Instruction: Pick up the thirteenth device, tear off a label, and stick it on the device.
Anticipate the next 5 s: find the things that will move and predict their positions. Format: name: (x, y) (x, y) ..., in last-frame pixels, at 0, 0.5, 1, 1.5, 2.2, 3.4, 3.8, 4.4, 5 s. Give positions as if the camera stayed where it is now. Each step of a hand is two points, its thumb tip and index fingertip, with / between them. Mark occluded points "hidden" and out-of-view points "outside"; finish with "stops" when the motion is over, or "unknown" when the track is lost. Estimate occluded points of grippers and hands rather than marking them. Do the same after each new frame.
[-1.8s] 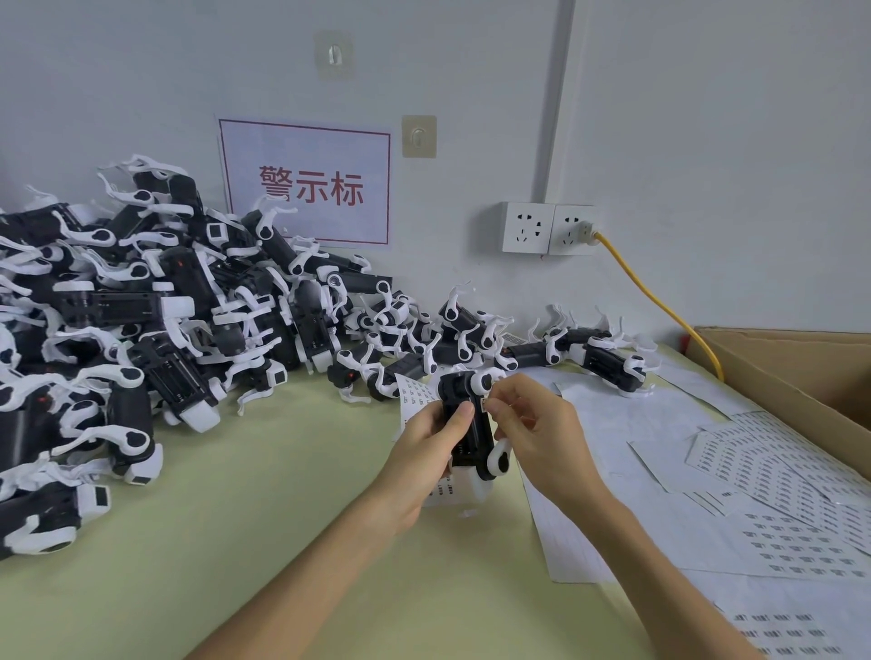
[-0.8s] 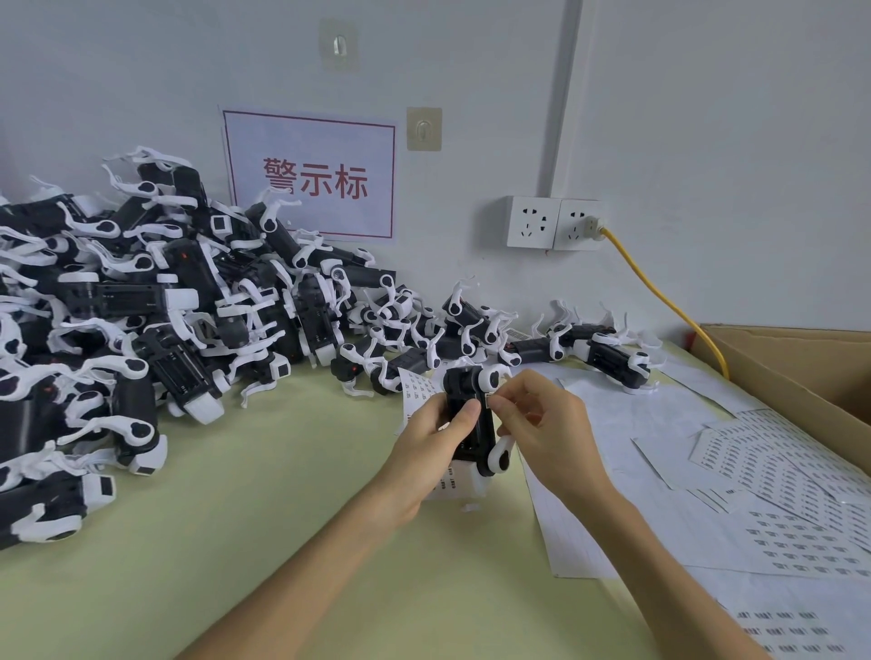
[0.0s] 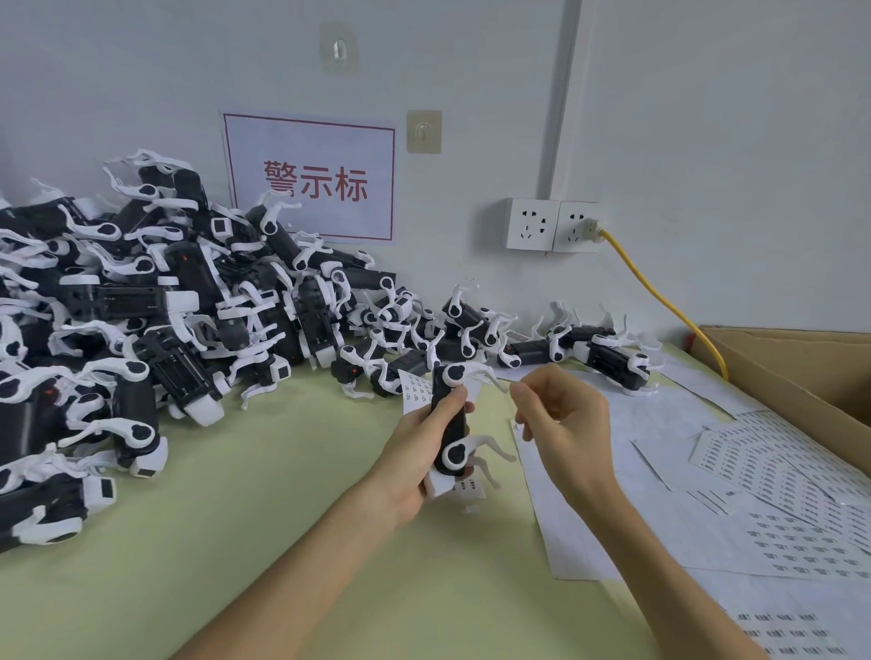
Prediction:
black and white robot dog device: (450, 419) (451, 421) (464, 433) (452, 433) (460, 431) (452, 427) (465, 449) (476, 471) (565, 361)
white sheet of small printed labels: (433, 433) (433, 436) (431, 432) (432, 434) (431, 433) (430, 430) (427, 415) (432, 421) (442, 451)
left hand: (465, 386)/(478, 412) (454, 391)/(476, 419) (471, 412)/(496, 428) (468, 408)/(480, 431) (466, 429)/(485, 429) (452, 399)/(475, 425) (480, 416)/(498, 452) (502, 435)/(502, 471) (424, 389)/(433, 393)
right hand: (515, 386)/(518, 407) (517, 387)/(518, 410) (526, 389)/(522, 408) (510, 390)/(514, 414) (536, 378)/(522, 412) (528, 369)/(491, 365) (514, 376)/(482, 392) (500, 416)/(497, 436) (597, 367)/(582, 376)

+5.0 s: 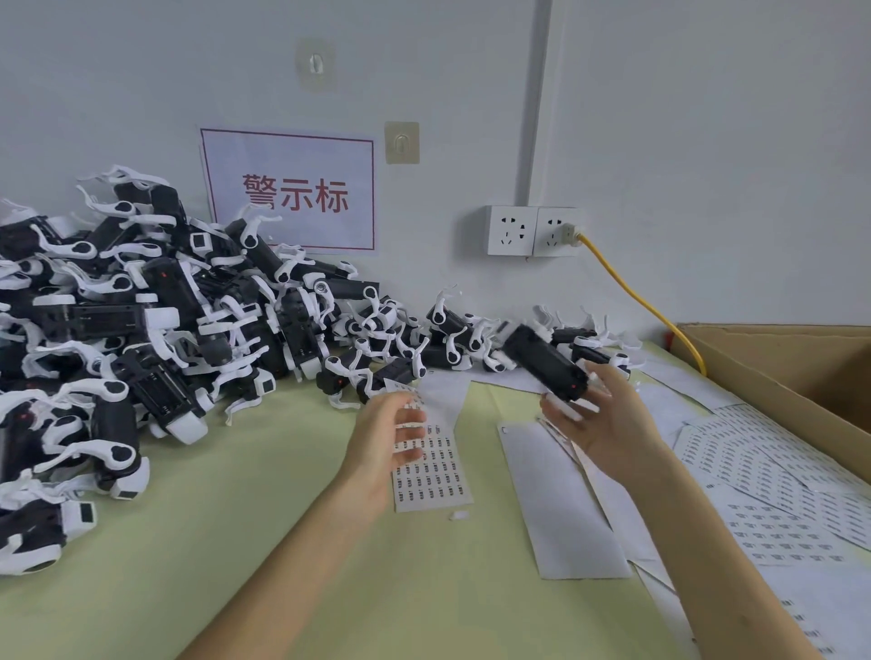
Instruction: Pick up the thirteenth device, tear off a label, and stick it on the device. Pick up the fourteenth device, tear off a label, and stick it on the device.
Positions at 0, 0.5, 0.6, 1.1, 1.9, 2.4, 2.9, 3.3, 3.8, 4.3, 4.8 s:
black and white robot dog device: (389, 374) (389, 374) (389, 374) (392, 376) (405, 394) (416, 421) (453, 406) (477, 405) (477, 423) (455, 409) (445, 401)
white sheet of small printed labels: (427, 459) (426, 453) (426, 454) (437, 461) (454, 467) (470, 496) stops
left hand: (409, 397)/(418, 400) (399, 412)/(398, 410) (398, 421)/(403, 421) (394, 415)/(392, 399) (387, 399)/(389, 366) (374, 394)/(395, 379) (393, 384)/(400, 393) (430, 407)/(440, 416) (481, 431)/(476, 428) (438, 396)/(458, 418) (423, 386)/(469, 407)
right hand: (577, 369)/(564, 378) (670, 366)/(638, 349) (605, 365)/(583, 354) (450, 472)/(438, 448) (468, 451)/(455, 430) (473, 433)/(457, 424) (449, 426)/(464, 371) (469, 409)/(485, 367) (478, 392)/(484, 389) (457, 431)/(473, 360) (488, 393)/(481, 363)

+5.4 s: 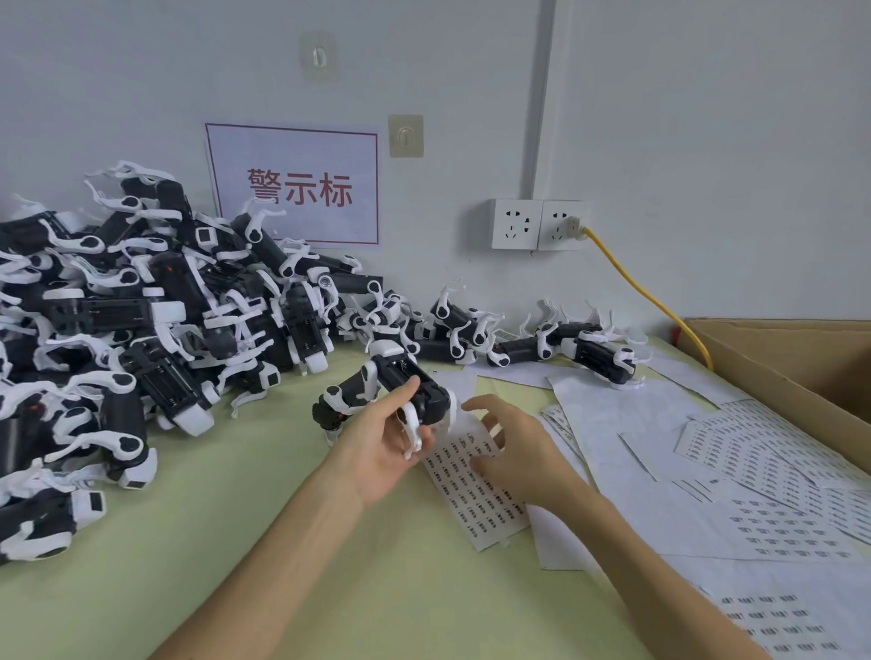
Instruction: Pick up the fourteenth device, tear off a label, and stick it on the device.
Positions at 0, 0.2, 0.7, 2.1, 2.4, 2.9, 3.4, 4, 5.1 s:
black and white robot dog device: (410, 386) (404, 393) (429, 412) (440, 421) (444, 425) (417, 407) (419, 408) (421, 408) (414, 403)
white sheet of small printed labels: (472, 482) (488, 460) (494, 427) (493, 446) (494, 446) (467, 434) (465, 446) (467, 448) (428, 493)
left hand: (428, 383)/(427, 401) (424, 383)/(433, 397) (450, 402)/(470, 394) (468, 424)/(469, 427) (472, 428)/(474, 426) (448, 395)/(445, 405) (436, 392)/(446, 404) (437, 390)/(448, 402) (441, 379)/(443, 397)
right hand: (472, 455)/(462, 403) (487, 417)/(476, 393) (494, 392)/(496, 377) (484, 403)/(482, 409) (499, 392)/(493, 398) (501, 392)/(496, 370) (496, 403)/(478, 363) (500, 391)/(483, 370) (480, 390)/(487, 372)

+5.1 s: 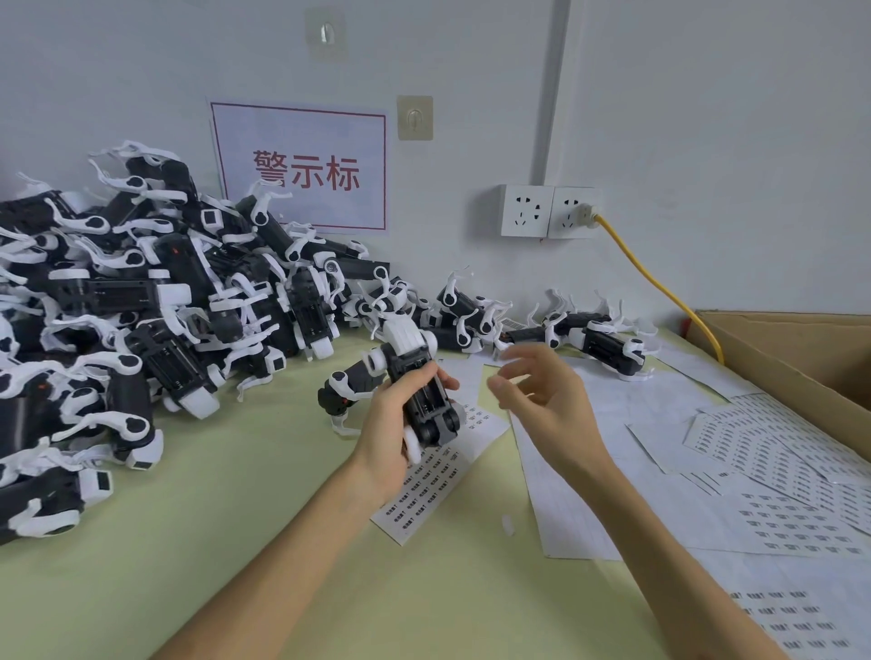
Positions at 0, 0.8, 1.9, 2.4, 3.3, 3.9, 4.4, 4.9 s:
black and white robot dog device: (421, 389) (469, 346) (465, 386) (469, 397) (466, 398) stops
left hand: (448, 365)/(451, 384) (473, 384)/(479, 373) (463, 377)/(469, 387) (475, 387)/(468, 381) (486, 401)/(454, 388) stops
right hand: (487, 378)/(495, 360) (509, 361)/(515, 325) (523, 346)/(515, 342) (494, 381)/(491, 389) stops

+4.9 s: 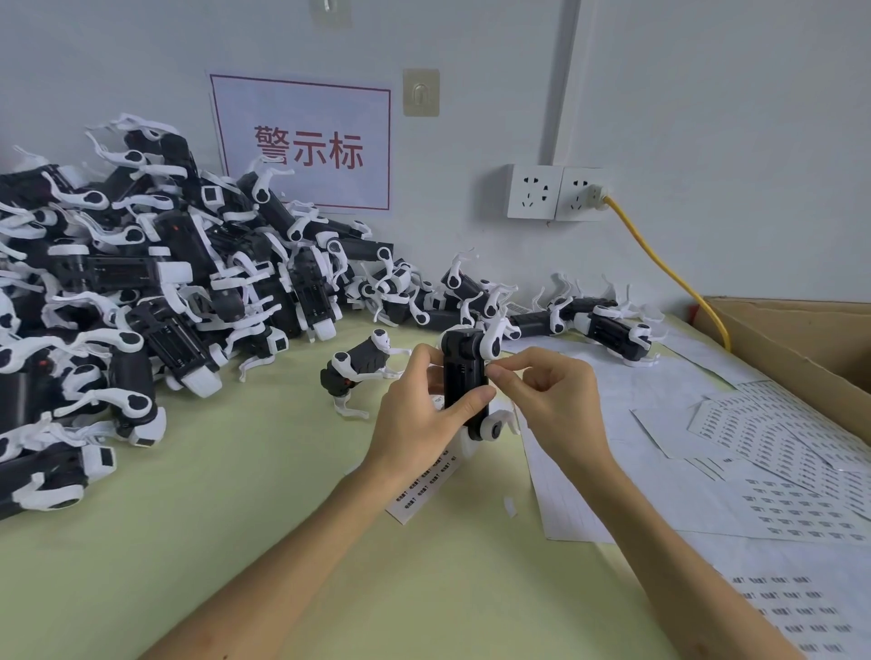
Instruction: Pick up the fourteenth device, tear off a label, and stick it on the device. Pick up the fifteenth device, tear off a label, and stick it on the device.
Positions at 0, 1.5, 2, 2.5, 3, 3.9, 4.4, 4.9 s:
black and white robot dog device: (467, 381) (444, 382) (450, 385) (450, 396) (452, 396) (452, 390) (479, 390) (472, 355)
tiny white sticker label: hidden (442, 355) hidden hidden hidden (449, 361) (502, 371) (495, 347)
left hand: (489, 387)/(457, 371) (437, 355)/(468, 377) (462, 356)/(479, 381) (454, 373)/(478, 387) (450, 372)/(478, 383) (455, 377)/(481, 390) (466, 360)/(470, 375) (380, 339)/(396, 332)
right hand: (493, 366)/(495, 376) (521, 347)/(522, 395) (519, 347)/(520, 395) (520, 347)/(522, 394) (523, 345)/(525, 394) (541, 343)/(535, 381) (521, 347)/(497, 359) (515, 345)/(488, 363)

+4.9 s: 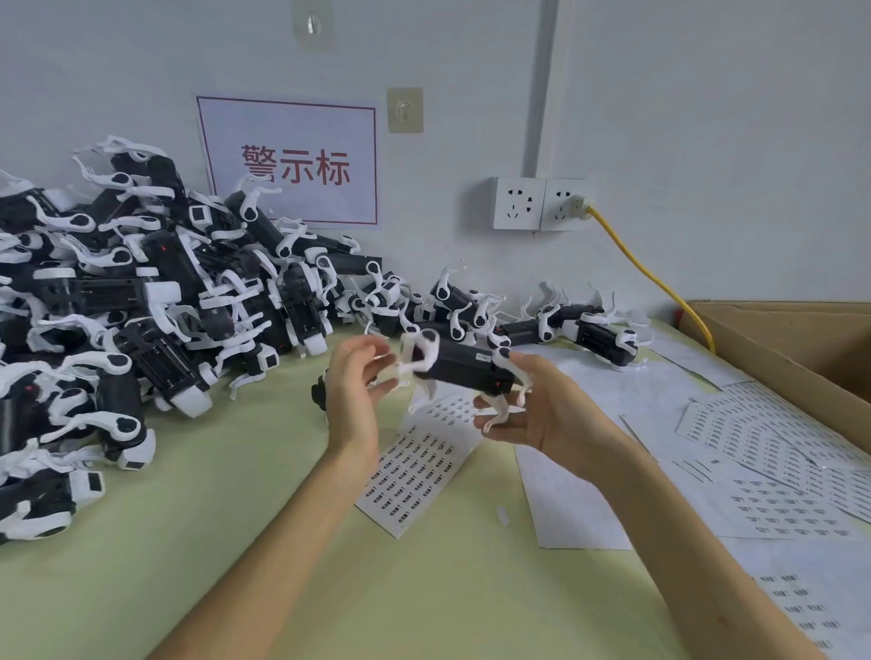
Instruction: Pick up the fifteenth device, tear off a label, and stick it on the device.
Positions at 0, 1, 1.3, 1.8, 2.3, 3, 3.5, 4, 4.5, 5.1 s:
black and white robot dog device: (321, 392) (349, 367) (413, 372) (484, 355) (488, 352) (458, 369) (490, 391) (469, 378) (395, 363) (361, 372)
white sheet of small printed labels: (419, 464) (419, 464) (419, 464) (419, 464) (419, 464) (419, 464) (419, 464) (419, 464) (423, 473) (452, 428)
left hand: (369, 353)/(385, 346) (338, 376)/(359, 359) (407, 366)/(415, 336) (458, 390)/(463, 342) (468, 400)/(473, 371) (453, 373)/(481, 371) (482, 406)/(496, 379) (463, 379)/(485, 391) (406, 363)/(422, 381) (399, 360)/(403, 368)
right hand: (503, 356)/(477, 374) (530, 380)/(516, 394) (482, 403)/(468, 421) (477, 376)/(467, 390) (492, 360)/(481, 367) (472, 379)/(465, 366) (495, 362)/(504, 395) (493, 374)/(489, 389) (461, 443)/(462, 414) (502, 385)/(488, 376)

